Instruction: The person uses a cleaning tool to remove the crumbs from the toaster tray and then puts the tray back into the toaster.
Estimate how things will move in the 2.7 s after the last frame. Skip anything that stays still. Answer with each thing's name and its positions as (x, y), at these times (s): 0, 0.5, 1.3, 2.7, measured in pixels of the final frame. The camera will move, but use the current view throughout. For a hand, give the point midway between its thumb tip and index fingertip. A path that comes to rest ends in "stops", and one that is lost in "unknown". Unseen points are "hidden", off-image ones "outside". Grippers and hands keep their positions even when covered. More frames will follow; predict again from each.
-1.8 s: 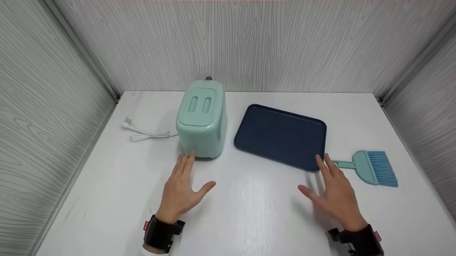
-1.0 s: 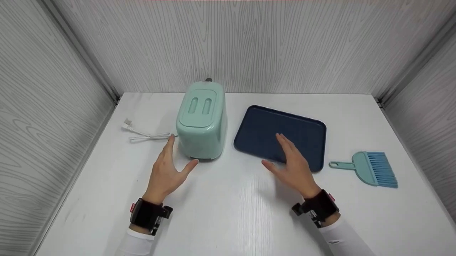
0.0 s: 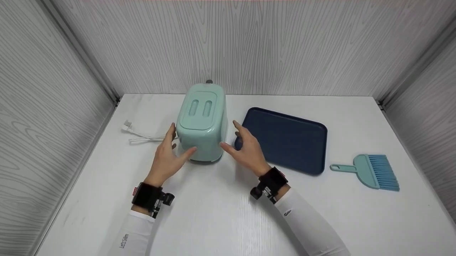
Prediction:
mint green toaster: (202, 123) (201, 123) (200, 124) (195, 135)
left hand: (181, 132) (183, 130) (184, 131) (181, 148)
right hand: (224, 129) (215, 128) (214, 130) (212, 140)

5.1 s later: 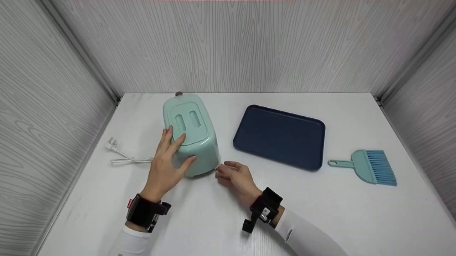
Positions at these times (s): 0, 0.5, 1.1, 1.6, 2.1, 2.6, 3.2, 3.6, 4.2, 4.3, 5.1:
right hand: (219, 161) (209, 167) (204, 169) (204, 169) (204, 170) (204, 170) (203, 171) (202, 171) (202, 171) (202, 171) (202, 175)

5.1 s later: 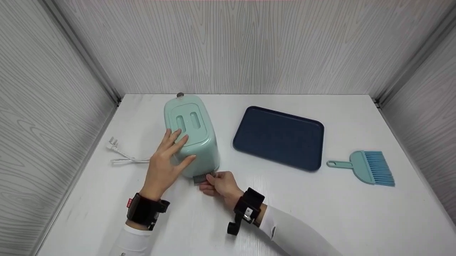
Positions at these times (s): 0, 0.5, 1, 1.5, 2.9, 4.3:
metal crumb tray with gray handle: (203, 178) (204, 181) (206, 183) (207, 187) (212, 193) (223, 198)
right hand: (202, 175) (203, 180) (206, 186) (208, 192) (219, 207) (234, 218)

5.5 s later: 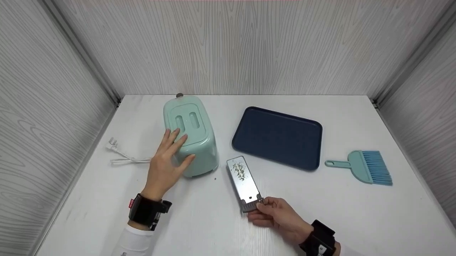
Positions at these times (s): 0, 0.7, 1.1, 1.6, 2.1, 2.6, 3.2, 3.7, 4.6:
metal crumb tray with gray handle: (244, 183) (256, 172) (261, 164) (264, 157) (264, 155) stops
left hand: (188, 142) (200, 146) (234, 161) (249, 167) (258, 167) (259, 169) (258, 168) (256, 168) (254, 165)
right hand: (252, 203) (261, 191) (267, 183) (269, 175) (268, 172) (268, 172) (272, 173) (300, 158) (329, 152)

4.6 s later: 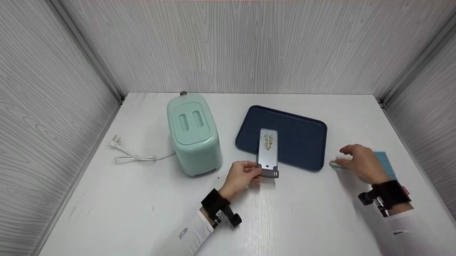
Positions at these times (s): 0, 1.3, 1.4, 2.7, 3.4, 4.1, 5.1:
small teal hand brush: (380, 162) (371, 158) (370, 158) (374, 139) (363, 140) (351, 129) (310, 121)
left hand: (257, 165) (256, 163) (256, 163) (254, 160) (253, 157) (256, 152) (256, 150)
right hand: (333, 153) (341, 154) (342, 154) (375, 137) (373, 127) (365, 118) (325, 112)

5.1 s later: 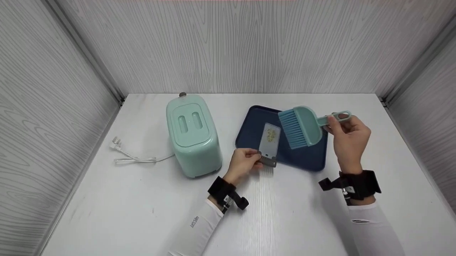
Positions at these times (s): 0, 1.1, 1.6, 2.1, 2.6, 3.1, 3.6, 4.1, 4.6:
small teal hand brush: (309, 126) (280, 132) (279, 131) (275, 129) (277, 125) (282, 123) (290, 121) (291, 119) (281, 123)
left hand: (257, 151) (256, 148) (257, 148) (257, 148) (256, 147) (255, 147) (254, 145) (256, 143) (258, 140)
right hand: (326, 113) (294, 118) (290, 117) (283, 117) (286, 115) (290, 112) (301, 109) (305, 107) (295, 112)

